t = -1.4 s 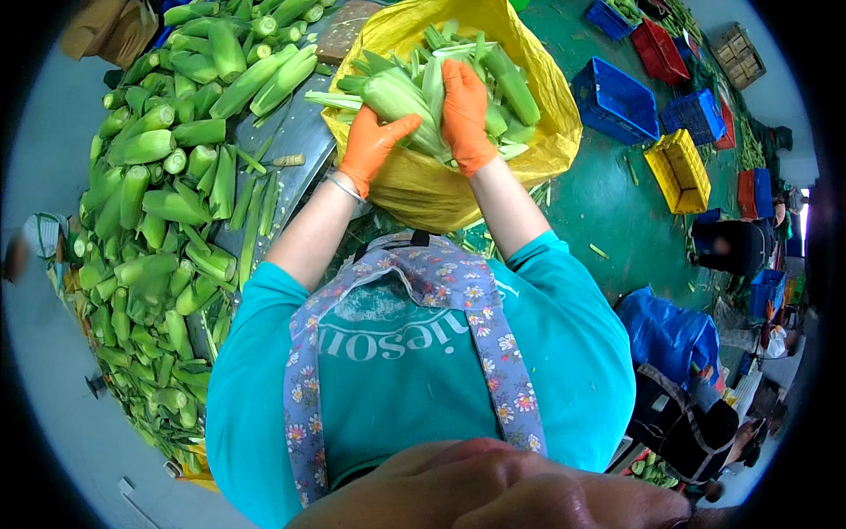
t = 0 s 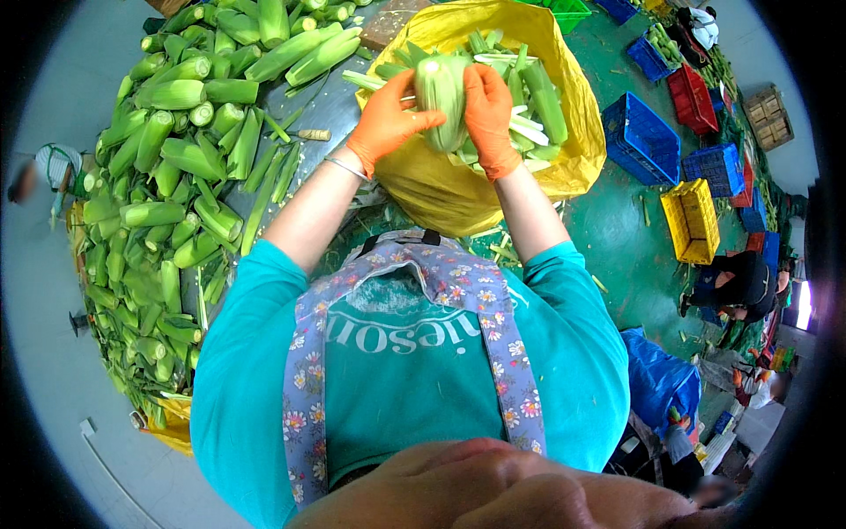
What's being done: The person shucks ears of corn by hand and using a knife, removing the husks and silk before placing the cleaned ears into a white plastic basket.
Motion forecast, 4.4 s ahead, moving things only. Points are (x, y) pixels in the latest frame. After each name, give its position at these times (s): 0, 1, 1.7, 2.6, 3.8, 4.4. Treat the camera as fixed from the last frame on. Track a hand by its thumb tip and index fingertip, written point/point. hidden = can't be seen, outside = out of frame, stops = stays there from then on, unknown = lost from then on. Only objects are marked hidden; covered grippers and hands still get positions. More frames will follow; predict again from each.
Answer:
ear of corn: (442, 98) (406, 89) (421, 108) (424, 115) (420, 134) (360, 114)
pale green husk leaf: hidden hidden hidden hidden (475, 118) (540, 115)
knife with wooden handle: (301, 134) (301, 134) (301, 134) (301, 134) (301, 134) (318, 124)
left hand: (440, 116)/(427, 81) (401, 85)/(392, 73) (432, 102)/(423, 67) (432, 114)/(438, 61) (418, 114)/(440, 84) (315, 79)/(335, 69)
right hand: (468, 73)/(464, 72) (492, 77)/(490, 70) (434, 95)/(430, 87) (442, 109)/(439, 95) (480, 91)/(470, 93) (413, 121)/(415, 92)

